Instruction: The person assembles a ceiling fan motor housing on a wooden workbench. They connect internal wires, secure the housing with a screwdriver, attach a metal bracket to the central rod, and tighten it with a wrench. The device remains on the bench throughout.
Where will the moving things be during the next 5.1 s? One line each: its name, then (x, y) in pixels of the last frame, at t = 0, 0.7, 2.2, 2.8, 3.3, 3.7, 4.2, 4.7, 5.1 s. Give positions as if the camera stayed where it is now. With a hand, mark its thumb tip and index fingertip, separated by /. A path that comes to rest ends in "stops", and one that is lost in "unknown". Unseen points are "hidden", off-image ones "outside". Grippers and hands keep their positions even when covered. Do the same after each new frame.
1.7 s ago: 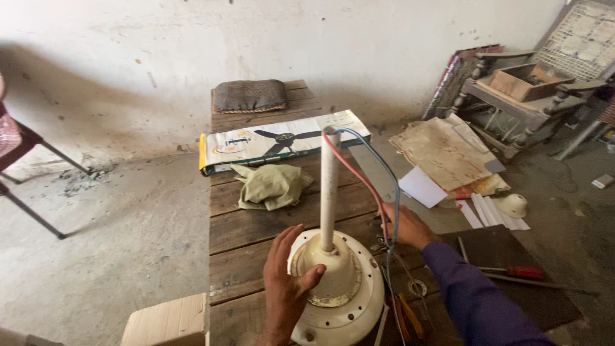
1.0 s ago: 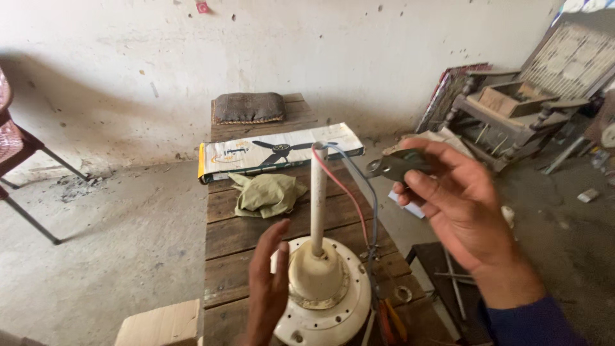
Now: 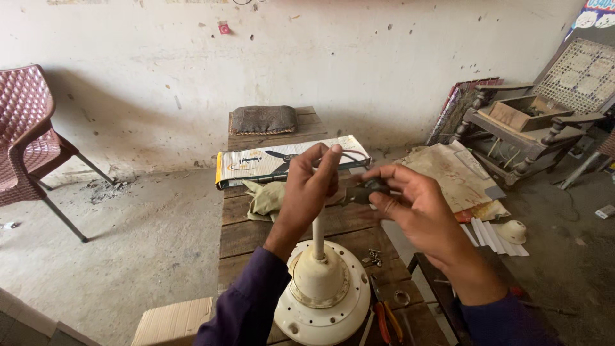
metal hanging bracket with black roller: (361, 193) (362, 155) (328, 150) (333, 151) (325, 150) (323, 150) (317, 150) stops
left hand: (336, 150)/(334, 174) (345, 157)/(342, 165) (341, 171)/(340, 156) (341, 184)/(342, 163) (331, 175)/(327, 157) (332, 176)/(331, 161) (325, 176)/(325, 162) stops
right hand: (369, 197)/(362, 180) (376, 157)/(371, 145) (309, 174)/(330, 171) (335, 170)/(347, 157) (340, 162)/(340, 153) (341, 163)/(338, 152) (406, 170)/(403, 175) (382, 262)/(366, 249) (380, 251)/(366, 249)

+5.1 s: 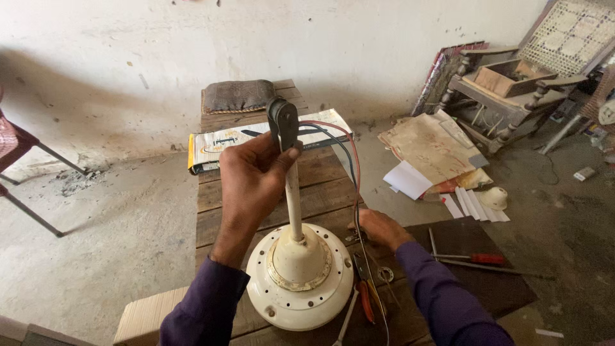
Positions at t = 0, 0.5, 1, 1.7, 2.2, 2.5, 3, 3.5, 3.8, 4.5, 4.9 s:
cream ceiling fan motor with rod and wires: (298, 255) (295, 256) (294, 260) (290, 263) stops
metal hanging bracket with black roller: (283, 124) (283, 125) (287, 125) (285, 124) (286, 125) (286, 123) (287, 121) (293, 123) stops
left hand: (294, 153)/(293, 137) (293, 153)/(294, 141) (295, 154)/(296, 140) (292, 153)/(291, 134) (292, 154)/(291, 131) (293, 154)/(294, 136) (286, 149)/(283, 130) (287, 154)/(290, 131) (288, 154)/(290, 130) (286, 155)/(285, 135) (284, 156)/(282, 128)
right hand: (364, 226)/(350, 225) (370, 191)/(371, 186) (311, 160)/(317, 145) (301, 165)/(301, 156) (299, 163)/(298, 153) (299, 165)/(298, 153) (297, 158)/(299, 148) (300, 154)/(302, 145) (302, 156)/(303, 140) (299, 148)/(296, 142) (306, 145)/(301, 141)

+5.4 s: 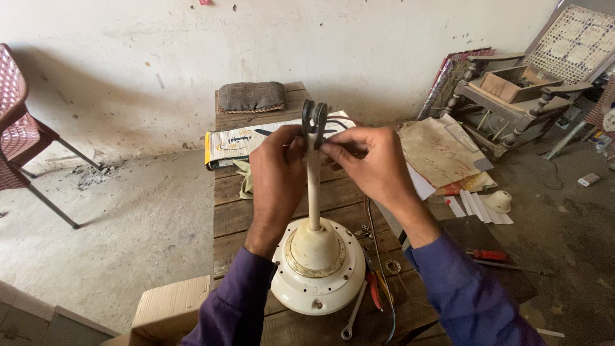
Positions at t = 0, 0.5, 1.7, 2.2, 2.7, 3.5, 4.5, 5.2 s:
small steel nut: hidden hidden (372, 192) (311, 204) (291, 171) (298, 140) stops
left hand: (300, 139)/(305, 132) (302, 146)/(305, 137) (305, 196)/(311, 192) (308, 205)/(314, 199) (290, 177)/(292, 166) (290, 139)/(292, 129) (295, 139)/(297, 133) (296, 143)/(293, 129)
right hand: (326, 148)/(326, 144) (362, 200)/(363, 199) (379, 184)/(377, 182) (315, 216)/(315, 202) (323, 192)/(348, 151) (302, 165)/(324, 136) (308, 168)/(323, 142) (308, 168)/(322, 144)

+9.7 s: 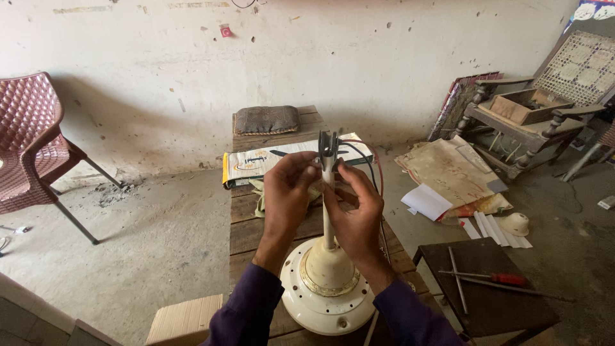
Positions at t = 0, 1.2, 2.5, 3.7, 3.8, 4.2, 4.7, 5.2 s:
right hand: (324, 188)/(336, 163) (323, 187)/(336, 162) (322, 186)/(333, 162) (339, 161)/(339, 176) (339, 166)/(339, 168) (339, 168)/(340, 170) (338, 168)/(340, 184) (339, 170)/(343, 180)

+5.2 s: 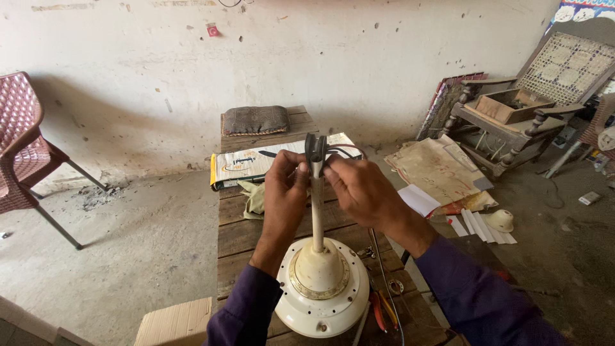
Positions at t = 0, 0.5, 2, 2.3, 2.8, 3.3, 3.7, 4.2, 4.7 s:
left hand: (307, 163)/(308, 167) (306, 162)/(308, 166) (304, 163)/(307, 166) (305, 163)/(308, 166) (328, 175)/(332, 165) (326, 174)/(324, 167) (326, 172)/(318, 168) (334, 179)/(324, 167) (318, 183)/(331, 163)
right hand: (326, 171)/(331, 181) (330, 172)/(337, 180) (324, 169)/(328, 185) (326, 170)/(329, 185) (392, 212)/(398, 226) (388, 274)/(387, 270) (384, 264)/(387, 262) (345, 340)/(374, 300) (354, 321)/(366, 312)

